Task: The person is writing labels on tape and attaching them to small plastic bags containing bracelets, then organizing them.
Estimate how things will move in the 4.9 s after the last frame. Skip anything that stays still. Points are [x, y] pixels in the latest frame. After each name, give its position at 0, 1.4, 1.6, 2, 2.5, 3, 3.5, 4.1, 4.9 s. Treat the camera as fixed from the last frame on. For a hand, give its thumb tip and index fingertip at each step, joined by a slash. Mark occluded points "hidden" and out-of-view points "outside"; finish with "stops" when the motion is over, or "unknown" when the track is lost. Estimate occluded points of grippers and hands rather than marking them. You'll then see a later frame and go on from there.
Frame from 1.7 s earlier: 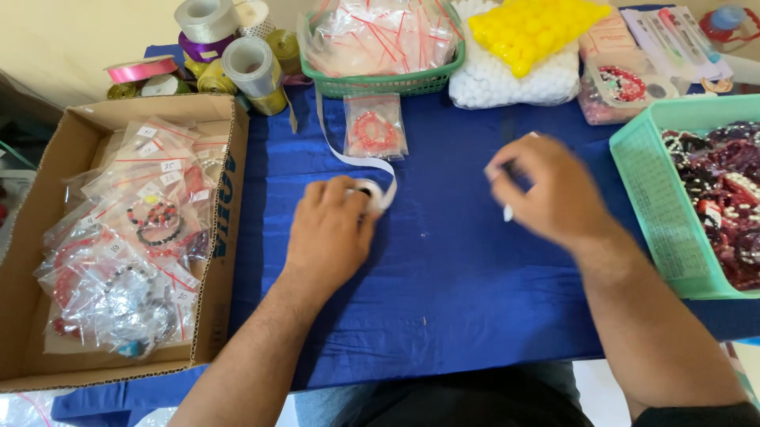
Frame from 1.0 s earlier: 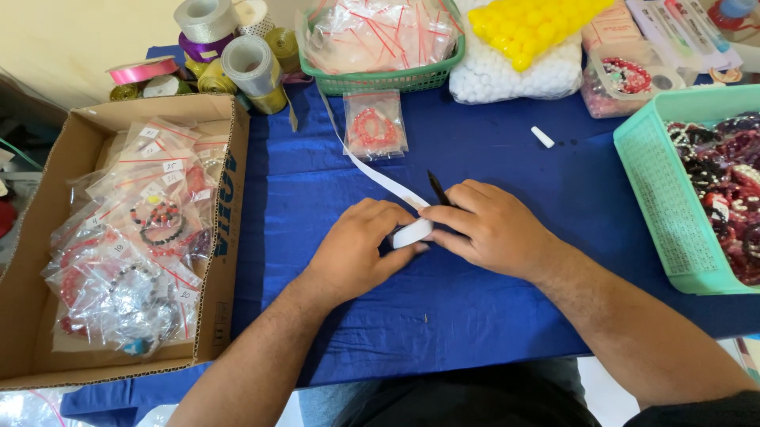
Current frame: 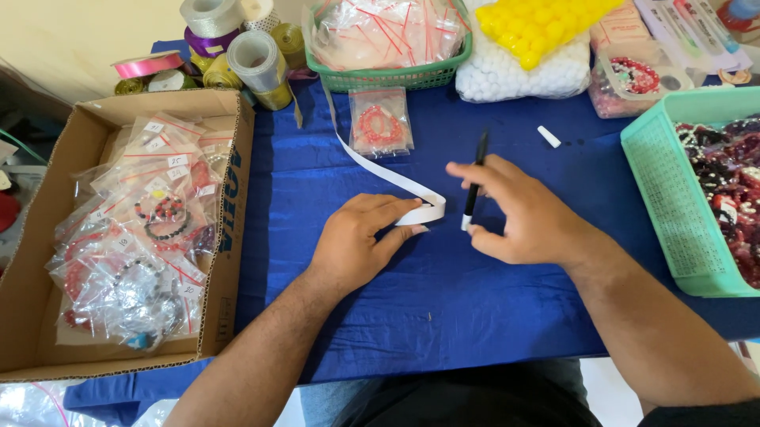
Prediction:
black marker with white end: [475, 180] [490, 232] [489, 232] [484, 235] [488, 234] [485, 234] [491, 231] [567, 138] [549, 177]
right hand: [468, 234]/[448, 177] [449, 229]/[448, 220] [447, 228]/[446, 221] [444, 229]/[445, 222] [447, 228]/[448, 222] [446, 227]/[447, 220] [449, 225]/[450, 220] [550, 118]/[566, 100] [547, 142]/[541, 129]

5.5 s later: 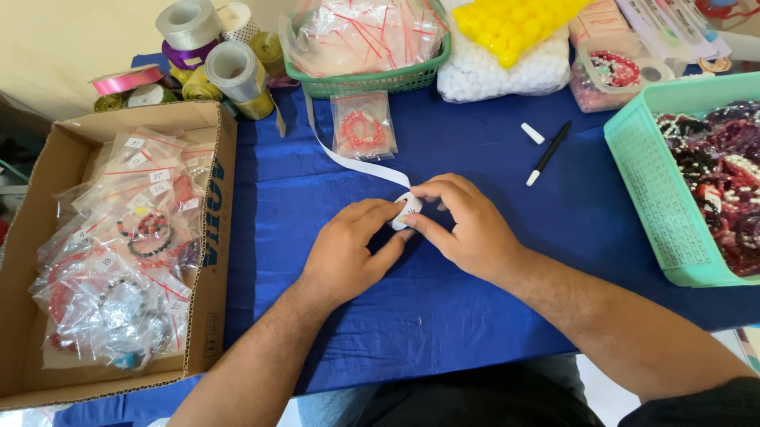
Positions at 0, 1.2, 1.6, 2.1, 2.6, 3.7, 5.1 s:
white label tape roll: [405, 212] [344, 189] [299, 212] [300, 201] [285, 193] stops
small bag with thick red bracelet: [362, 127] [362, 127] [362, 127] [362, 127] [365, 128] [421, 221] [418, 235]
left hand: [403, 238]/[401, 208] [352, 202]/[346, 195] [304, 222]/[288, 224] [303, 211]/[292, 214] [368, 154]/[348, 140] [405, 187]/[410, 193] [419, 204]/[424, 207]
right hand: [408, 223]/[417, 195] [421, 210]/[430, 190] [415, 219]/[418, 194] [416, 222]/[417, 198] [420, 214]/[425, 194] [459, 183]/[457, 183] [439, 189]/[451, 174]

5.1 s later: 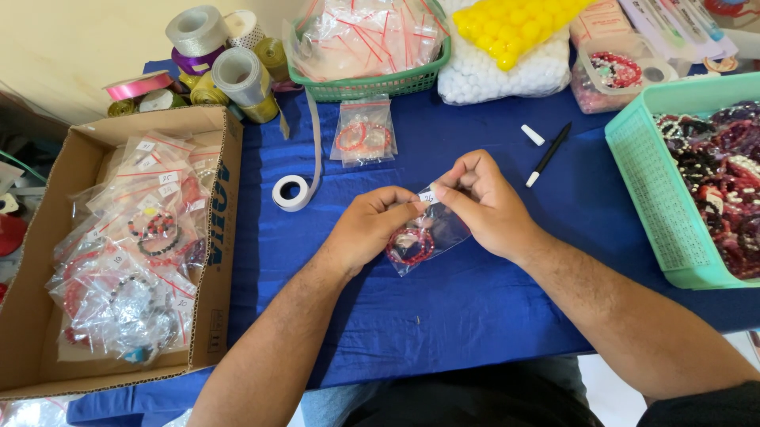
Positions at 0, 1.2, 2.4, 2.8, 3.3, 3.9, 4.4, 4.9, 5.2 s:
white label tape roll: [291, 192] [291, 192] [354, 199] [402, 242] [407, 235] [406, 230] [399, 228] stops
black marker with white end: [549, 154] [549, 154] [482, 176] [413, 210] [428, 196] [468, 161] [469, 211] [469, 240] [466, 241]
small bag with thick red bracelet: [418, 236] [157, 232] stops
left hand: [420, 206]/[425, 209] [152, 192]/[122, 180] [363, 214]/[346, 205] [407, 257]/[403, 237] [414, 251]/[408, 231] [411, 248]/[407, 225] [405, 245]/[403, 224] stops
right hand: [440, 191]/[452, 176] [461, 173]/[473, 160] [486, 184]/[471, 169] [430, 260]/[415, 234] [433, 245]/[432, 226] [446, 237]/[453, 171] [443, 215]/[441, 199] [433, 236]/[431, 230] [433, 238]/[431, 230]

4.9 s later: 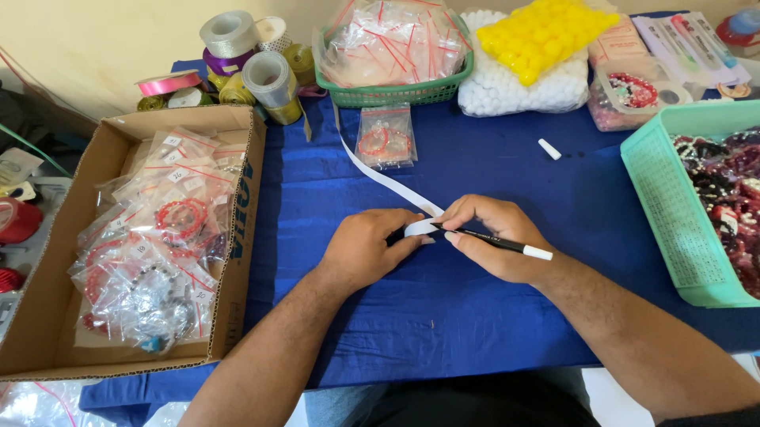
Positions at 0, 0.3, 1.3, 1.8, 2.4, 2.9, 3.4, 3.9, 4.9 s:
white label tape roll: [418, 228] [418, 228] [418, 228] [417, 227] [419, 225] [416, 221] [417, 218] [419, 220] [421, 212]
black marker with white end: [493, 241] [490, 241] [491, 237] [492, 237] [522, 210] [566, 162] [578, 197] [576, 168] [576, 168]
left hand: [423, 242]/[423, 226] [425, 242]/[423, 225] [423, 242]/[423, 221] [423, 242]/[423, 223] [424, 243]/[419, 222] [425, 237]/[415, 215] [425, 234]/[409, 214] [418, 231]/[417, 218] [421, 227]/[419, 212]
right hand: [453, 237]/[452, 230] [453, 238]/[452, 230] [456, 233]/[452, 227] [456, 233]/[454, 228] [488, 186]/[481, 178] [578, 151]/[571, 126] [586, 163]/[583, 138] [426, 232]/[436, 209] [435, 222]/[444, 212]

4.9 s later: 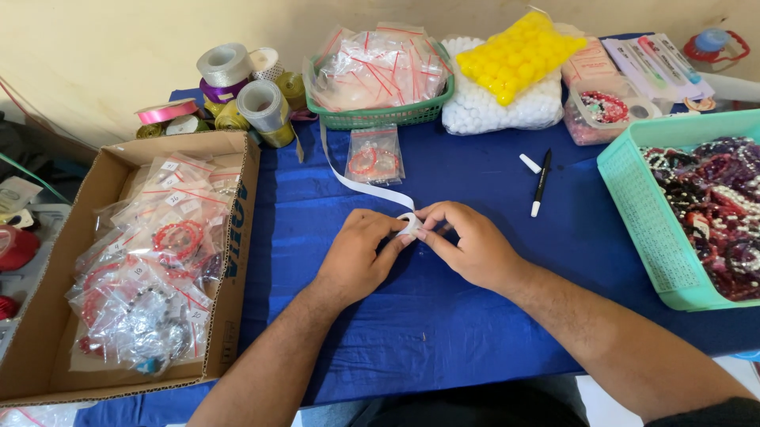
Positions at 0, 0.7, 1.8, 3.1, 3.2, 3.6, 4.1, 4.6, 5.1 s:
white label tape roll: [407, 227] [323, 206] [298, 235] [319, 186] stops
small bag with thin red bracelet: [372, 158] [372, 158] [372, 158] [372, 158] [376, 154] [382, 192] [391, 222] [396, 225] [401, 226]
small bag with red multicolour bracelet: hidden hidden hidden hidden hidden [380, 199] [390, 241] [388, 273] [388, 273]
left hand: [408, 241]/[406, 227] [334, 206]/[320, 210] [307, 238]/[286, 244] [387, 205]/[384, 176] [385, 207]/[385, 183] [389, 204]/[379, 192] [390, 215]/[379, 196] [367, 197]/[367, 195] [374, 197]/[374, 197]
right hand: [422, 236]/[430, 226] [426, 235]/[433, 221] [425, 234]/[431, 223] [427, 235]/[432, 223] [428, 236]/[432, 223] [434, 227]/[442, 217] [433, 233]/[440, 217] [444, 218]/[445, 217] [437, 220]/[446, 216]

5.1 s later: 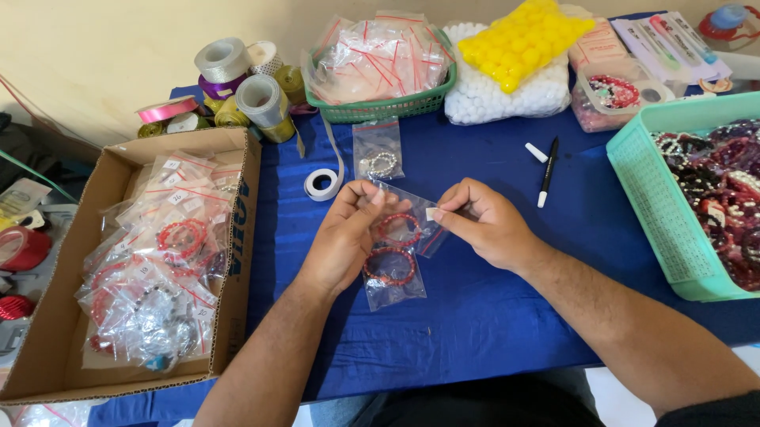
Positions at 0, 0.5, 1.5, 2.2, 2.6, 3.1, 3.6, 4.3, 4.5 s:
white label tape roll: [322, 184] [322, 184] [322, 184] [318, 185] [320, 183] [353, 187] [410, 238] stops
black marker with white end: [547, 172] [547, 172] [547, 172] [547, 172] [547, 172] [547, 172] [554, 181] [436, 211] [440, 211]
small bag with thin red bracelet: [404, 223] [404, 222] [179, 230] [192, 227] stops
small bag with red multicolour bracelet: [392, 270] [392, 270] [381, 266] [438, 194] [436, 171] [428, 161] stops
left hand: [374, 194]/[375, 194] [396, 216]/[393, 205] [163, 224]/[108, 194] [336, 214]/[315, 184] [332, 204]/[322, 192] [356, 199]/[347, 189] [413, 249]/[408, 237] [423, 260]/[419, 235] [417, 258]/[416, 234]
right hand: [440, 216]/[448, 211] [442, 208]/[451, 193] [410, 296]/[387, 267] [443, 223]/[442, 199] [443, 206]/[441, 172] [449, 197]/[453, 171] [551, 170]/[569, 143] [426, 239]/[428, 224] [431, 237]/[436, 228]

